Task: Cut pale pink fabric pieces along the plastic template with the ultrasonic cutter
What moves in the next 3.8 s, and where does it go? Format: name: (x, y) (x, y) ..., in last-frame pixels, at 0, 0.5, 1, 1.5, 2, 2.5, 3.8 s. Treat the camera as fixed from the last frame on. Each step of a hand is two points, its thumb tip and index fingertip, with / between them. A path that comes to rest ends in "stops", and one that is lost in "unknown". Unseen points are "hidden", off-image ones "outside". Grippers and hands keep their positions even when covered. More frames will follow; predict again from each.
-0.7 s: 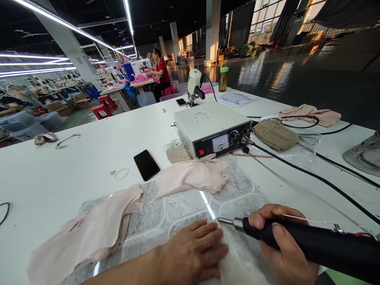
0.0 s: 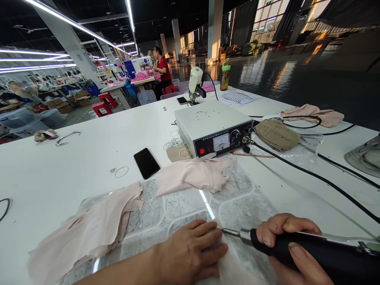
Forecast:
black handheld ultrasonic cutter: (303, 249) (314, 256) (315, 262) (314, 261) (346, 279) outside outside
sheer pale pink fabric piece: (226, 269) (228, 271) (227, 270) (227, 270) (227, 273) (229, 275) (219, 260)
left hand: (226, 278)/(227, 248) (226, 279)/(228, 248) (226, 280)/(227, 248) (227, 280)/(228, 248) (227, 279)/(230, 249) outside/(232, 259) (221, 282)/(229, 257)
right hand: (291, 234)/(291, 231) (298, 238)/(297, 237) (305, 248)/(303, 246) (299, 247)/(300, 246) (326, 257)/(316, 249) (345, 274)/(331, 266) outside

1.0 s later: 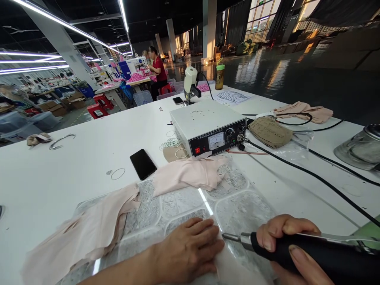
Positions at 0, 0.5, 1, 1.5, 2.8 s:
black handheld ultrasonic cutter: (303, 253) (301, 252) (331, 266) outside outside
sheer pale pink fabric piece: (223, 266) (223, 266) (223, 269) (224, 270) (215, 257)
left hand: (222, 275)/(223, 244) (223, 275)/(224, 245) (223, 274)/(226, 246) (224, 283)/(228, 255) (218, 277)/(225, 253)
right hand: (293, 239)/(292, 238) (288, 239)/(289, 238) (312, 247)/(304, 240) (330, 262)/(318, 255) outside/(345, 280)

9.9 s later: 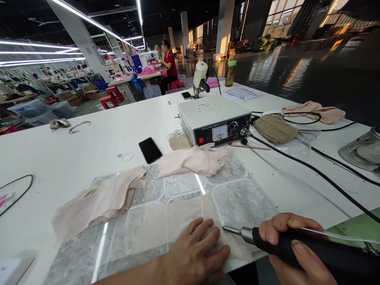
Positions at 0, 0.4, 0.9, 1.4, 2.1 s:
black handheld ultrasonic cutter: (302, 249) (307, 251) (305, 249) (300, 248) (310, 262)
right hand: (293, 233)/(293, 231) (296, 234)/(293, 229) (297, 233)/(297, 231) (284, 232)/(286, 229) (294, 248)/(298, 247)

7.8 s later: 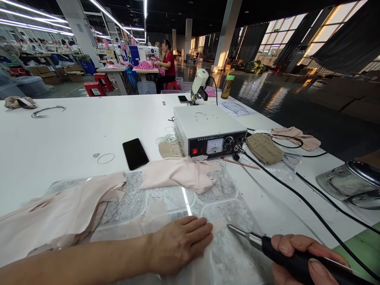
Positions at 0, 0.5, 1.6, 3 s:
black handheld ultrasonic cutter: (300, 264) (296, 258) (282, 252) (316, 278)
sheer pale pink fabric piece: (163, 230) (162, 228) (157, 228) (155, 241)
left hand: (205, 252)/(214, 238) (206, 253)/(214, 238) (206, 254)/(212, 238) outside/(213, 270)
right hand: (310, 259)/(316, 257) (305, 251)/(307, 250) (280, 239)/(285, 242) (305, 261)/(306, 253)

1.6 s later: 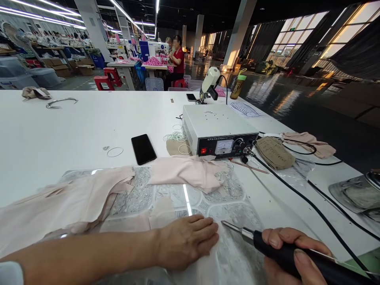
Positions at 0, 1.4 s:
black handheld ultrasonic cutter: (294, 258) outside
sheer pale pink fabric piece: (163, 223) (162, 236)
left hand: (212, 252)/(218, 237) outside/(219, 269)
right hand: (293, 245)/(298, 249) (320, 269)/(321, 262)

